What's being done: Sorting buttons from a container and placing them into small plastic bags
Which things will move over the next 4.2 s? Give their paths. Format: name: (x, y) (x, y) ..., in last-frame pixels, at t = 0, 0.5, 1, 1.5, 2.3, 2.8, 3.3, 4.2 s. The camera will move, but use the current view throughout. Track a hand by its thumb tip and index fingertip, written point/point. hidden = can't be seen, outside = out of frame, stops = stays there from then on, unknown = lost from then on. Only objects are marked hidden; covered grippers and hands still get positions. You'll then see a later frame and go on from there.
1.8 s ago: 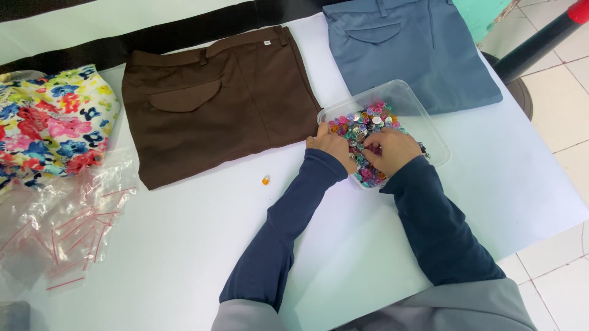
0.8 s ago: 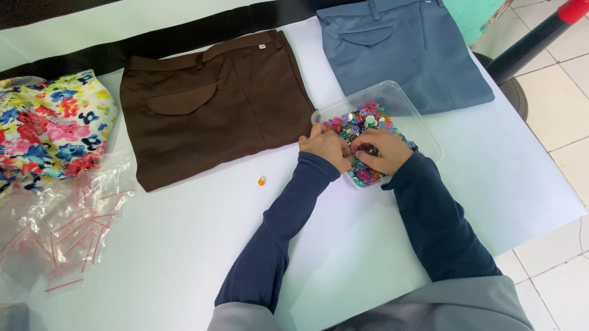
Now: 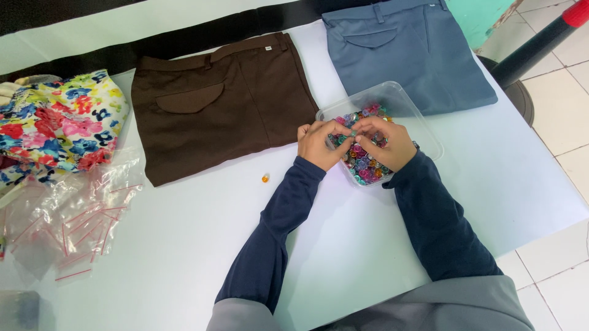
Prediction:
orange button: hidden hidden (348, 136) (297, 201) (250, 184) stops
left hand: (352, 140)/(348, 134) (343, 145)/(342, 143) (348, 142)/(350, 129) (297, 201)/(296, 198) (255, 191)/(241, 189) (252, 191)/(253, 184) (252, 191)/(254, 184) (241, 193)/(238, 172)
right hand: (356, 138)/(353, 127) (355, 156)/(357, 149) (352, 135)/(357, 131) (296, 208)/(300, 191) (263, 186)/(259, 176) (268, 183)/(261, 178) (269, 184)/(260, 177) (272, 183)/(264, 171)

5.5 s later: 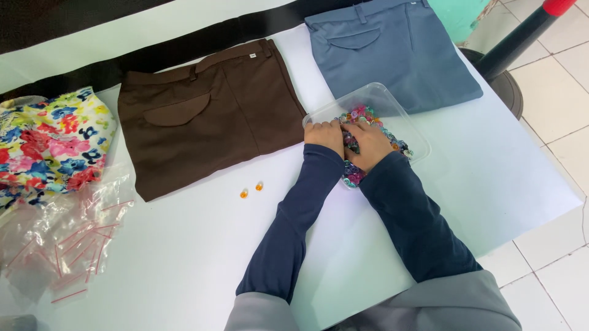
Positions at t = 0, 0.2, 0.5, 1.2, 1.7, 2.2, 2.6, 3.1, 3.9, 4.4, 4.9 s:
orange button: hidden hidden hidden hidden (348, 123) (312, 144) (230, 203) (227, 198) stops
left hand: (333, 137)/(332, 132) (334, 139)/(334, 134) (343, 139)/(343, 129) (347, 136)/(343, 127) (349, 133)/(345, 121) (316, 146)/(315, 139) (232, 208)/(227, 197) (227, 204)/(228, 193) stops
right hand: (344, 148)/(341, 124) (346, 146)/(343, 124) (355, 142)/(352, 129) (347, 130)/(352, 127) (353, 125)/(351, 119) (330, 149)/(333, 143) (271, 210)/(265, 201) (255, 200)/(247, 186) (256, 195)/(248, 181) (259, 189)/(252, 184) (261, 190)/(252, 184)

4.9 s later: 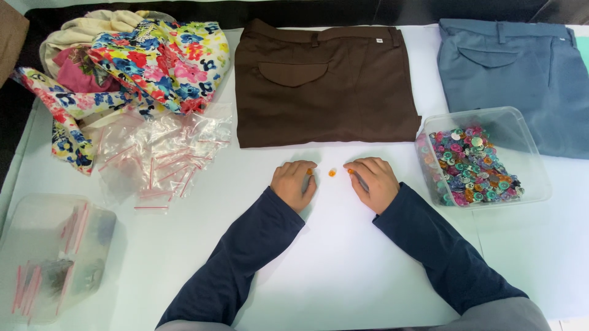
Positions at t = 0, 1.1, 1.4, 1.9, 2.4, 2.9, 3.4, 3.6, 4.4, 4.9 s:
left hand: (311, 177)/(314, 167) (435, 181)/(440, 162) (430, 156)/(431, 155) (426, 163)/(421, 162) (436, 156)/(436, 154) (425, 163)/(426, 165) (429, 162)/(431, 157) (427, 164)/(430, 158) (432, 158)/(434, 156) (461, 153)/(471, 138)
right hand: (351, 175)/(344, 166) (498, 136)/(489, 134) (444, 162)/(442, 150) (442, 167)/(446, 162) (450, 158)/(451, 154) (457, 165)/(456, 150) (463, 165)/(466, 157) (460, 166)/(461, 160) (447, 167)/(448, 159) (461, 146)/(460, 149)

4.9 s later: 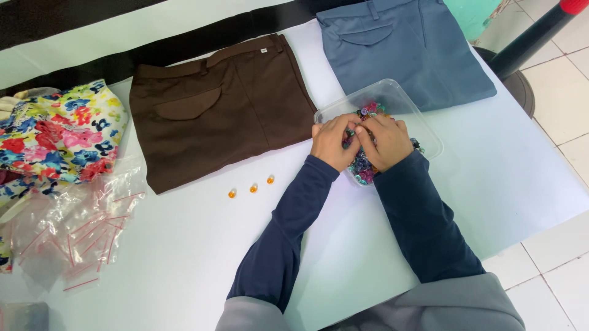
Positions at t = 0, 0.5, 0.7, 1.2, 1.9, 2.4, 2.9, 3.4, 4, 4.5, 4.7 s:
orange button: hidden (334, 152) (301, 196) (221, 202) (224, 199) stops
left hand: (357, 136)/(359, 121) (335, 154)/(333, 152) (302, 194)/(297, 197) (226, 204)/(214, 208) (227, 199)/(216, 204) (223, 203)/(219, 200) (223, 202)/(215, 200) (224, 201)/(218, 199) (224, 200)/(218, 199) (225, 201)/(214, 195) (227, 204)/(210, 190)
right hand: (357, 129)/(360, 131) (332, 157)/(335, 149) (299, 198)/(296, 192) (268, 202)/(264, 195) (254, 194)/(250, 187) (254, 194)/(249, 184) (227, 201)/(228, 193) (234, 200)/(230, 190) (274, 185)/(270, 178) (271, 185)/(265, 174) (273, 186)/(265, 168)

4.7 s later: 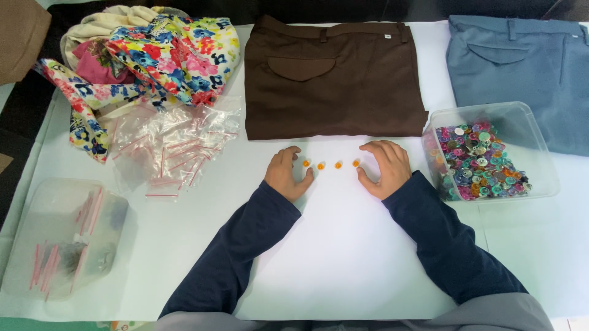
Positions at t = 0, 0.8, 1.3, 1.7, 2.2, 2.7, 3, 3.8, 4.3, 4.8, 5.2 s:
orange button: hidden hidden hidden hidden hidden (469, 148) (437, 147) (288, 159) (292, 163) stops
left hand: (309, 171)/(298, 153) (460, 175)/(466, 162) (433, 164)/(430, 158) (444, 153)/(451, 143) (459, 148)/(470, 125) (465, 150)/(474, 142) (438, 153)/(445, 142) (289, 163)/(291, 156) (292, 170)/(293, 158) (300, 173)/(298, 156) (307, 170)/(304, 163)
right hand: (360, 170)/(362, 149) (463, 150)/(466, 142) (451, 169)/(455, 148) (457, 167)/(459, 148) (456, 161)/(463, 151) (464, 151)/(471, 146) (476, 160)/(477, 153) (342, 173)/(343, 152) (340, 168)/(340, 161) (337, 171)/(338, 157) (316, 173)/(319, 164)

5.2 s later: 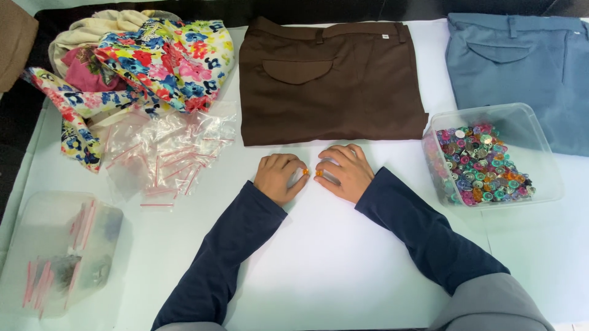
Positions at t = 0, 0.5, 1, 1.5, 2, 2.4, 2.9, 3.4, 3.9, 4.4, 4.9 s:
left hand: (306, 176)/(303, 168) (300, 178)/(298, 166) (292, 172)/(288, 168) (307, 182)/(304, 168) (308, 184)/(304, 175) (305, 172)/(302, 156) (304, 171)/(303, 166) (306, 176)/(304, 162) (355, 206)/(360, 204) (478, 179)/(483, 164) (457, 172)/(457, 166)
right hand: (316, 178)/(319, 169) (328, 172)/(329, 158) (337, 172)/(340, 167) (355, 175)/(352, 161) (353, 171)/(353, 163) (340, 172)/(340, 164) (338, 172)/(339, 164) (340, 171)/(342, 158) (413, 196)/(412, 190) (510, 150)/(501, 140) (466, 194)/(469, 155)

